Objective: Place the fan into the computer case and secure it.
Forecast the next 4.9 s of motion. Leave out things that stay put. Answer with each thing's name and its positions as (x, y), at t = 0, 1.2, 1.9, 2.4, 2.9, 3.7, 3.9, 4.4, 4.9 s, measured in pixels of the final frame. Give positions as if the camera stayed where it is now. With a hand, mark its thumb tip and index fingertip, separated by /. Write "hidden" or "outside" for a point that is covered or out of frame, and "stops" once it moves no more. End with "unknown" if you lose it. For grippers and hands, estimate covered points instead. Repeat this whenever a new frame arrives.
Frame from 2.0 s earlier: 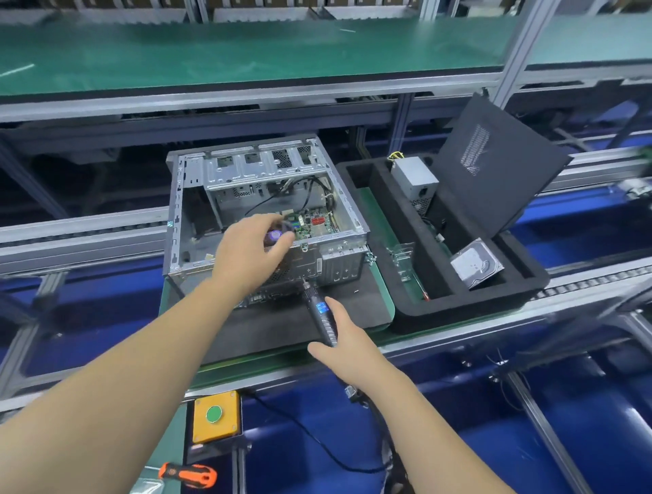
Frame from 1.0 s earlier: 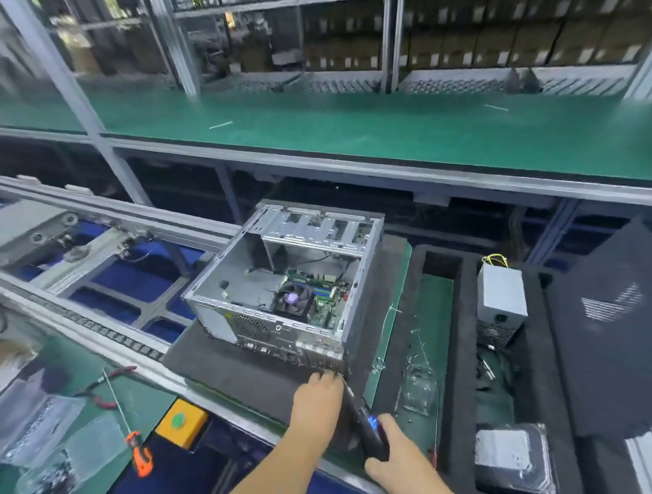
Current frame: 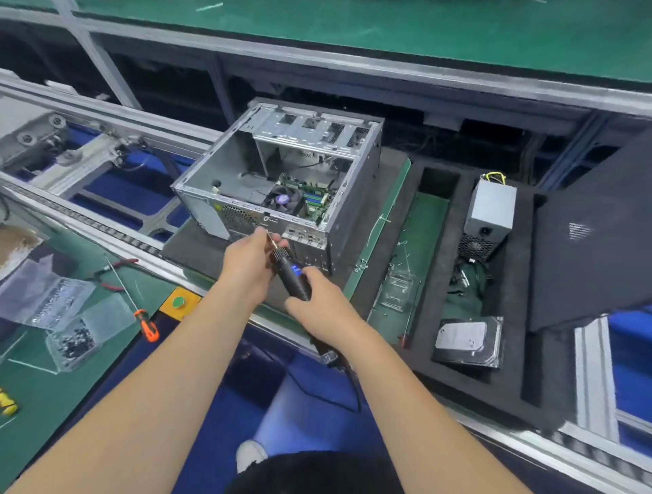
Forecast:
black electric screwdriver with blue label: (300, 285) (156, 273) (175, 277) (184, 280) (188, 280) (194, 280) stops
left hand: (263, 230)/(272, 235) (168, 220)/(174, 224) (181, 219)/(190, 223) (184, 219)/(203, 224) (186, 214)/(202, 220) (203, 222)/(211, 227) (218, 228)/(222, 232) (189, 185)/(194, 194) (224, 219)/(242, 200)
right hand: (287, 304)/(295, 288) (145, 285)/(161, 274) (164, 291)/(180, 279) (174, 294)/(192, 278) (175, 293)/(195, 276) (165, 303)/(196, 274) (153, 314)/(201, 253) (163, 304)/(212, 254) (170, 300)/(216, 257)

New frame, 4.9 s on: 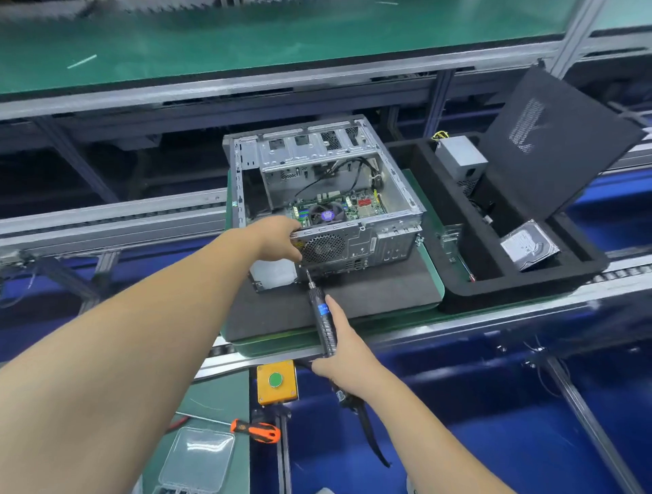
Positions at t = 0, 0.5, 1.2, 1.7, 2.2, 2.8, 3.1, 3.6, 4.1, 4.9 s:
left hand: (300, 258)/(298, 233) (301, 251)/(296, 235) (300, 252)/(298, 242) (294, 235)/(297, 210) (312, 272)/(313, 275) (305, 269)/(311, 271) (318, 220)/(302, 210) (320, 240)/(292, 243) stops
right hand: (311, 366)/(327, 294) (308, 363)/(324, 291) (307, 360)/(326, 290) (309, 359)/(327, 289) (309, 361)/(325, 290) (311, 357)/(326, 287) (311, 357)/(325, 288) (309, 357)/(324, 287) (311, 353)/(322, 285) (313, 350)/(321, 282)

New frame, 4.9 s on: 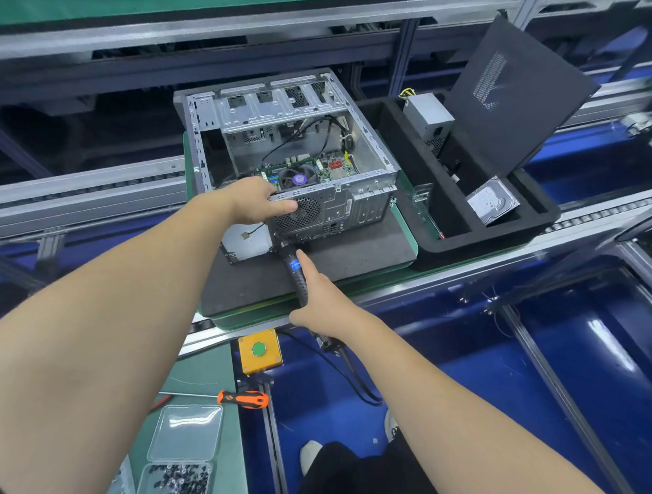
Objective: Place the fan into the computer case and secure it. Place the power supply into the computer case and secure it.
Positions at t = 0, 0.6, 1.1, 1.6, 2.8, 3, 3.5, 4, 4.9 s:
black electric screwdriver with blue label: (302, 288) (298, 288) (305, 285) (328, 291) (252, 432) outside outside outside hidden
left hand: (295, 204)/(262, 211) (295, 203)/(264, 207) (294, 203)/(265, 207) (294, 211)/(275, 203) (243, 429)/(253, 433) outside outside outside (435, 105)/(438, 105)
right hand: (296, 316)/(298, 248) (292, 316)/(296, 249) (292, 308)/(304, 246) (314, 314)/(325, 253) (272, 463)/(257, 433) outside outside outside (475, 105)/(468, 113)

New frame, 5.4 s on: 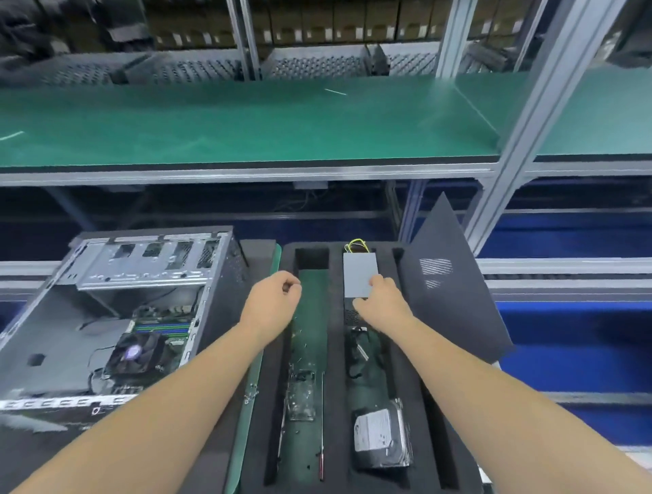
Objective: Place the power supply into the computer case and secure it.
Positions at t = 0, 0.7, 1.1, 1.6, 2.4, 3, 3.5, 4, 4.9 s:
gray power supply with yellow wires: (360, 280) (365, 285) (320, 209) (139, 246) (57, 297) (65, 312) (61, 313) (78, 313) (83, 323)
left hand: (294, 286)/(301, 287) (289, 288)/(296, 290) (292, 190)/(296, 206) (60, 241)/(106, 263) outside outside outside (44, 309)/outside (78, 321)/(16, 322)
right hand: (358, 299)/(371, 285) (350, 274)/(382, 252) (307, 197)/(341, 168) (96, 233)/(156, 193) (34, 301)/(44, 296) (78, 266)/(100, 267) (98, 241)/(99, 242) (69, 264)/(64, 253) (87, 283)/(78, 290)

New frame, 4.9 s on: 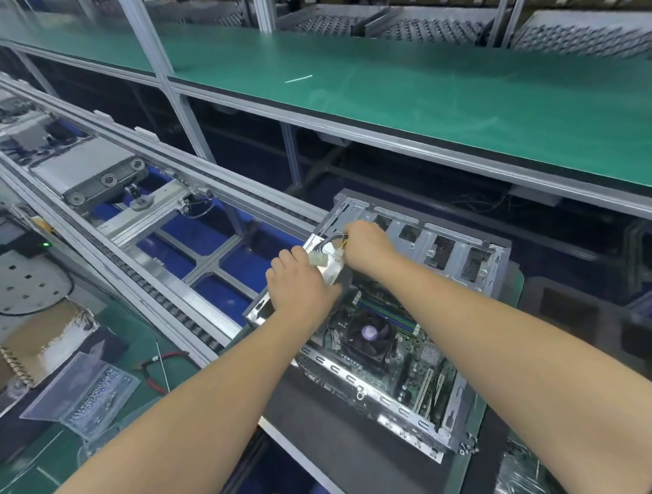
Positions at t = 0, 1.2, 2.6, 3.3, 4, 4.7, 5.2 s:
gray power supply with yellow wires: (326, 275) (318, 286) (309, 289) (315, 293) stops
left hand: (342, 282)/(301, 260) (308, 273)/(300, 242) (348, 301)/(345, 259) (319, 269)/(330, 261) stops
right hand: (358, 248)/(349, 251) (360, 274)/(347, 268) (349, 273)/(365, 257) (313, 345)/(317, 351) (315, 341)/(322, 340) (319, 343)/(322, 344) (348, 331)/(360, 340)

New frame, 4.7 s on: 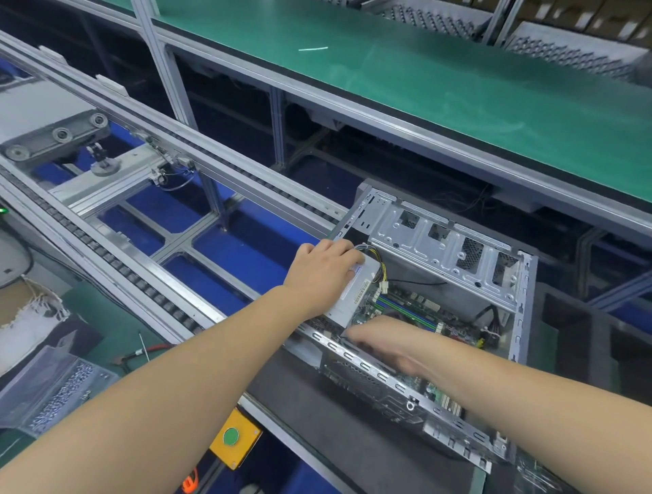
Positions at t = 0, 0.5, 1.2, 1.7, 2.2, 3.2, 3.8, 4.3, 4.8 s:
gray power supply with yellow wires: (350, 291) (352, 290) (349, 290) (342, 290) (343, 289) (337, 296) (329, 307) stops
left hand: (352, 265)/(360, 256) (352, 263)/(362, 257) (344, 287)/(356, 248) (330, 281)/(332, 246) (328, 275)/(312, 286) (316, 277)/(314, 287) (315, 275)/(318, 268) (313, 272)/(315, 268) (313, 273)/(312, 268)
right hand: (350, 345)/(352, 346) (379, 332)/(391, 342) (377, 325)/(371, 326) (348, 258)/(364, 260) (353, 263)/(365, 272) (348, 267)/(364, 269) (341, 284)/(343, 280) (348, 344)/(347, 299) (392, 319)/(400, 296)

